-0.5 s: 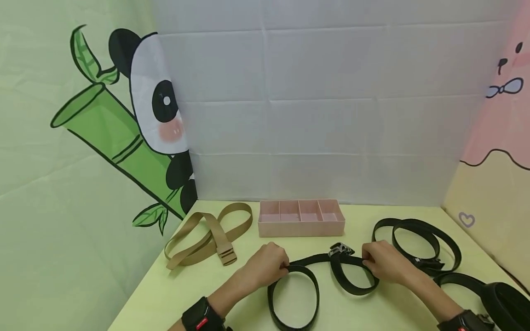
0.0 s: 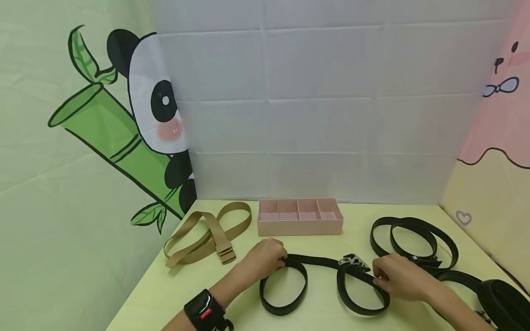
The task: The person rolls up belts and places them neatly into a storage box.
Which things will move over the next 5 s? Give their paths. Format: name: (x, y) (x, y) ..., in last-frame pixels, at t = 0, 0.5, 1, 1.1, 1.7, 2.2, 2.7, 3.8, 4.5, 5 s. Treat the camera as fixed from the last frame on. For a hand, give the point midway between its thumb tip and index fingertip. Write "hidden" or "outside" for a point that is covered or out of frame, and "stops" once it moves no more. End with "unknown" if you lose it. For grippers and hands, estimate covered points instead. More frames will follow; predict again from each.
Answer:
black belt with silver buckle: (323, 279) (320, 283) (315, 284) (317, 284) (330, 278) (336, 280) (338, 279) (308, 278) (294, 286) (293, 287)
right hand: (366, 281) (309, 255) (298, 257) (301, 257) (337, 259) (352, 265) (368, 277) (308, 288) (304, 299) (311, 316)

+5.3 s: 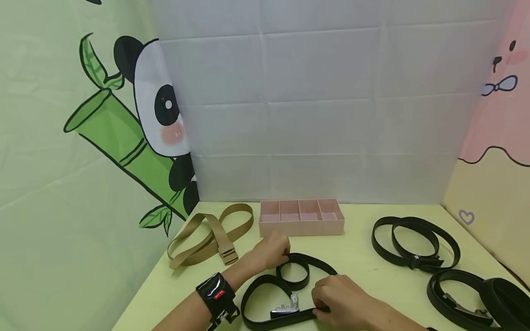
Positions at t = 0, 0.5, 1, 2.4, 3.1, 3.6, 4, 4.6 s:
black belt with silver buckle: (288, 291) (288, 290) (298, 292) (315, 283) (316, 287) (318, 286) (317, 280) (318, 277)
left hand: (276, 258) (284, 262) (293, 264) (277, 273) (302, 257) (321, 252) (273, 257) (267, 267)
right hand: (309, 312) (295, 293) (303, 265) (323, 267) stops

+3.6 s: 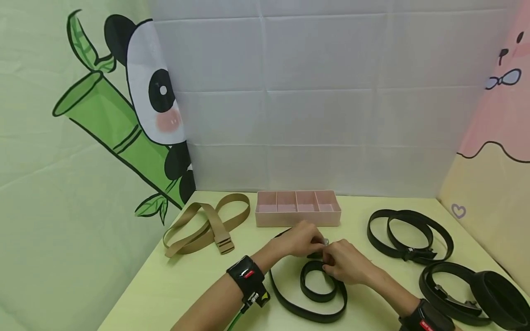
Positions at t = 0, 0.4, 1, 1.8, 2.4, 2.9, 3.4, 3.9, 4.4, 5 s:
black belt with silver buckle: (309, 282) (308, 276) (309, 273) (320, 277) (320, 278) (317, 278) (316, 282) (318, 285) (323, 285) (318, 279)
left hand: (314, 248) (264, 251) (258, 261) (302, 247) (282, 272) (288, 263) (294, 262) (295, 271) (295, 270) (289, 266)
right hand: (316, 267) (316, 266) (315, 267) (314, 273) (314, 274) (311, 275) (307, 273) (307, 273) (315, 264) (332, 304)

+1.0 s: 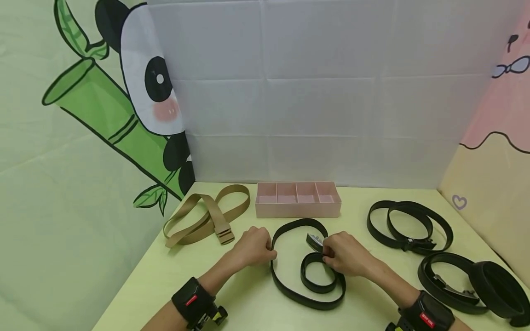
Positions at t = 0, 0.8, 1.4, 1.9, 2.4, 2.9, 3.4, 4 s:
black belt with silver buckle: (309, 265) (320, 268) (320, 269) (317, 269) (316, 273) (318, 276) (323, 276) (318, 271)
left hand: (258, 253) (302, 239) (282, 264) (288, 255) (294, 254) (296, 263) (295, 262) (290, 257)
right hand: (316, 259) (314, 264) (314, 265) (311, 267) (308, 265) (308, 265) (315, 257) (332, 295)

